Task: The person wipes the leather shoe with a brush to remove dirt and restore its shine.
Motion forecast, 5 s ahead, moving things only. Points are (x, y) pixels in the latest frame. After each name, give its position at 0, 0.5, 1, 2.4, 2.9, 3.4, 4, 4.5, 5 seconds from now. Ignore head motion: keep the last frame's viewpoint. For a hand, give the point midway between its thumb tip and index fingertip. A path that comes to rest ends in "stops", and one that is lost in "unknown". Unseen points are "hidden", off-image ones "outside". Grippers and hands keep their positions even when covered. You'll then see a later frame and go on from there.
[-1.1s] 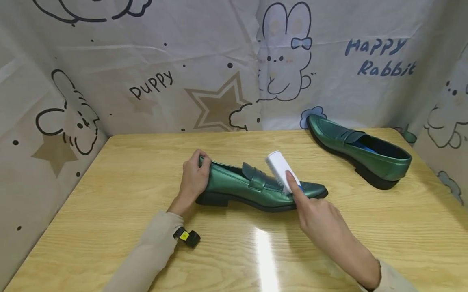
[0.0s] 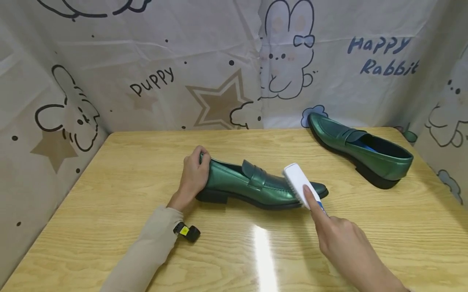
green leather loafer: (255, 185) (256, 186) (255, 185) (257, 193) stops
white and blue shoe brush: (304, 190) (320, 204) (315, 186) (318, 196) (329, 218) (326, 196) (319, 191) stops
left hand: (205, 155) (206, 155) (204, 157) (204, 165) (205, 164) (205, 165) stops
right hand: (304, 204) (318, 217) (314, 199) (316, 205) (326, 229) (321, 203) (316, 197) (314, 204) (313, 200)

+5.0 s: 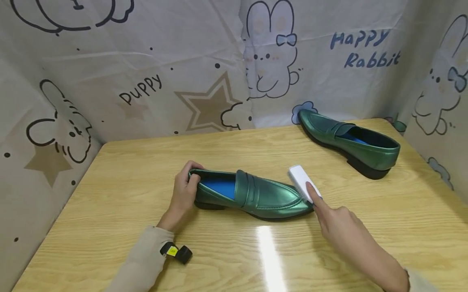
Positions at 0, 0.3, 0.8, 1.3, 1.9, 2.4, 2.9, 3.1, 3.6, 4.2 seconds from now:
green leather loafer: (249, 194) (249, 194) (250, 188) (243, 186) (241, 198) (242, 198) (240, 205) (241, 206) (241, 204) (242, 198)
white and blue shoe brush: (307, 187) (314, 197) (301, 181) (303, 183) (306, 192) (291, 176) (300, 197) (305, 202) (276, 177) (275, 181)
left hand: (198, 171) (199, 171) (195, 169) (185, 184) (177, 204) (178, 208) (175, 217) stops
right hand: (304, 195) (309, 205) (298, 190) (300, 194) (304, 204) (289, 187) (300, 211) (301, 213) (278, 193) (276, 196)

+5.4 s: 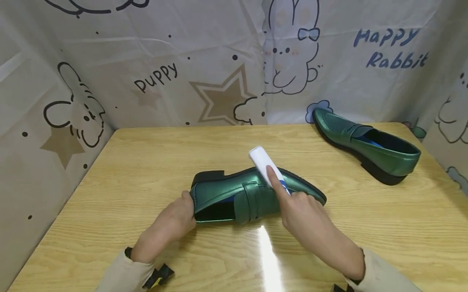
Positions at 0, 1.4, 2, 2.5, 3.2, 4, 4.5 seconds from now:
white and blue shoe brush: (269, 171) (265, 176) (262, 193) (258, 189) (247, 189) (239, 188) (234, 188)
right hand: (273, 186) (269, 192) (267, 209) (260, 205) (251, 203) (245, 203) (239, 202)

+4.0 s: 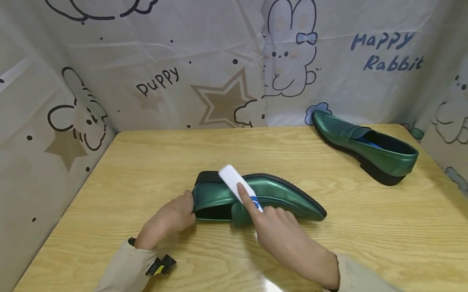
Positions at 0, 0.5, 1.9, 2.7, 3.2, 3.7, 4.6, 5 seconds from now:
white and blue shoe brush: (241, 188) (235, 188) (221, 180) (235, 203) (214, 186) (220, 209) (209, 199) (208, 201)
right hand: (246, 203) (241, 203) (225, 195) (239, 216) (219, 197) (223, 220) (212, 211) (212, 214)

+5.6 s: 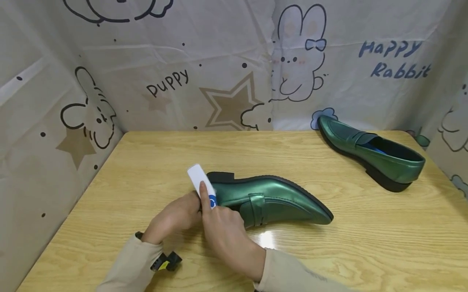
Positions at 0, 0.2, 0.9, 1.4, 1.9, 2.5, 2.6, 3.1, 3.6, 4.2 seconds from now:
green leather loafer: (260, 200) (260, 200) (261, 197) (261, 198) (260, 198) (263, 196) (264, 195) (266, 186) (260, 185) (257, 180)
white and blue shoe brush: (203, 187) (207, 198) (212, 205) (201, 183) (214, 202) (233, 213) (236, 212) (258, 200) (278, 189) (315, 202)
left hand: (200, 204) (197, 203) (195, 201) (204, 200) (195, 205) (196, 205) (197, 206) (199, 203) (202, 183) (203, 175)
right hand: (204, 199) (210, 210) (216, 218) (202, 195) (220, 215) (240, 229) (243, 229) (261, 211) (278, 199) (314, 205)

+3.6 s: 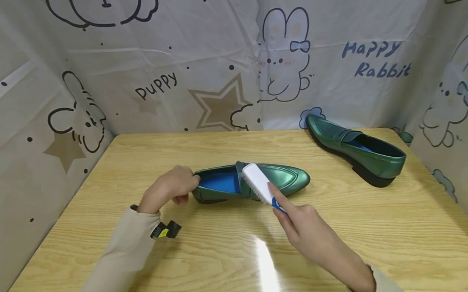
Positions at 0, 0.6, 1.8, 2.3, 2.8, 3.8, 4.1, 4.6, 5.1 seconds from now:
green leather loafer: (247, 184) (245, 179) (155, 163) (136, 163) stops
white and blue shoe brush: (265, 187) (302, 199) (302, 210) (302, 210) (298, 215) (308, 258) (306, 258) (306, 256) (305, 253)
left hand: (191, 183) (192, 176) (113, 176) (94, 176) (121, 162) (346, 158) (353, 160) (363, 163) (359, 168)
right hand: (265, 197) (301, 202) (297, 214) (298, 215) (294, 219) (307, 260) (306, 262) (306, 258) (305, 253)

